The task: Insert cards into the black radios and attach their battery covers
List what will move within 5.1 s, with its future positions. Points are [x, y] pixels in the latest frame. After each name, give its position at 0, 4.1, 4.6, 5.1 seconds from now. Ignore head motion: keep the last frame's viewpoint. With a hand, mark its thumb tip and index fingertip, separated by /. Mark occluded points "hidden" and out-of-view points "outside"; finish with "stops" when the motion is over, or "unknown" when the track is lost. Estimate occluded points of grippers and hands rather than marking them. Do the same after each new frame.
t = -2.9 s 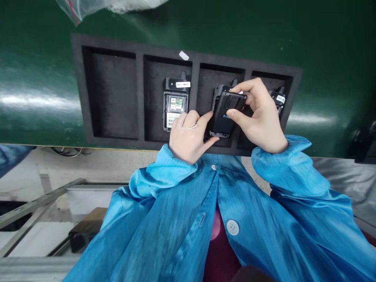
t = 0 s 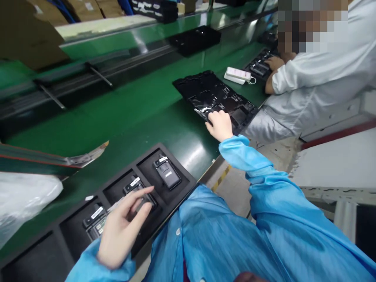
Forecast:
black battery cover: hidden [232, 121] [201, 141] [139, 182]
glossy black plastic tray: [214, 100] [221, 104] stops
right hand: [208, 123]/[210, 120] [234, 122]/[244, 115] unknown

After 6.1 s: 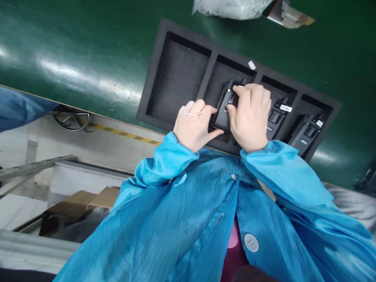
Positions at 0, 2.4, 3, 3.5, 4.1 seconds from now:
black foam tray with three radios: [238, 102] [357, 133] outside outside outside
bunch of translucent white gaskets: [193, 114] hidden [259, 66] [287, 37] [285, 36]
left hand: [221, 132]/[212, 112] [205, 114]/[192, 121] [275, 84]/[260, 90] [312, 55]/[301, 38] [306, 52]/[293, 58]
right hand: [228, 106]/[234, 87] [318, 160]/[322, 151] [336, 111]/[366, 100] [369, 73]/outside outside

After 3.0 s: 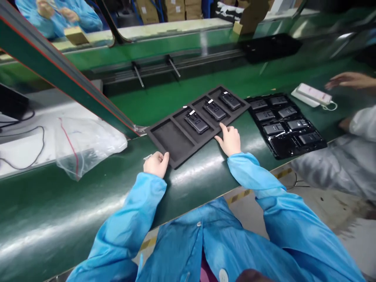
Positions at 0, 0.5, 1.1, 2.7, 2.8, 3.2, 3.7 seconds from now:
black foam tray with three radios: [197, 125] [196, 99] [214, 93] stops
bunch of translucent white gaskets: [148, 157] [156, 135] [156, 134] [127, 267] [108, 239] [90, 224] [83, 214]
left hand: [168, 154]/[163, 162] [173, 132]/[165, 128] [171, 132]/[171, 134] unknown
right hand: [217, 136]/[221, 123] [212, 113]/[219, 103] [223, 107]/[232, 99] [216, 139]/[218, 131] [209, 141]/[210, 132] [170, 149]/[167, 141] [168, 149]/[165, 142]

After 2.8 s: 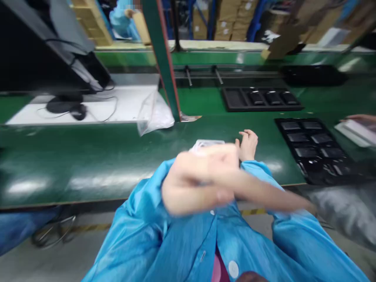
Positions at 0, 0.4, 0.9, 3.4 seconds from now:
bunch of translucent white gaskets: [207, 146] [168, 153] [153, 152] hidden
left hand: [229, 177]/[210, 192] [187, 168]/[200, 173] [165, 146]/[172, 143] [163, 105]/[159, 109]
right hand: [237, 140]/[240, 133] [203, 136]/[203, 129] [202, 136]/[201, 130] [201, 136]/[198, 134]

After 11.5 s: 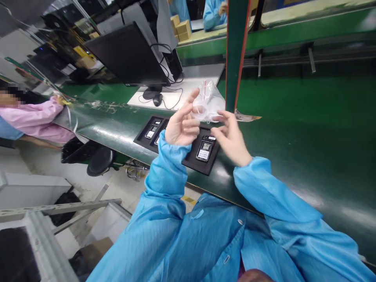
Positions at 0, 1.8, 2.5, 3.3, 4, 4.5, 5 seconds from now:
bunch of translucent white gaskets: [198, 112] [246, 167] [244, 168] [237, 167] [238, 164] [232, 160] [209, 153]
translucent white gasket: hidden [296, 187] [270, 161] [258, 166] [250, 177] [255, 177] [256, 169]
left hand: [192, 104]/[197, 90] [253, 176]/[247, 147] [246, 183]/[241, 146] [241, 178]/[241, 147] [240, 179]/[246, 149] [229, 164]/[241, 149] [203, 153]/[210, 142]
right hand: [214, 129]/[218, 116] [296, 186]/[288, 182] [274, 165]/[277, 164] [258, 161]/[260, 162] [246, 171]/[244, 160] [256, 174]/[254, 173] [253, 161]/[252, 160]

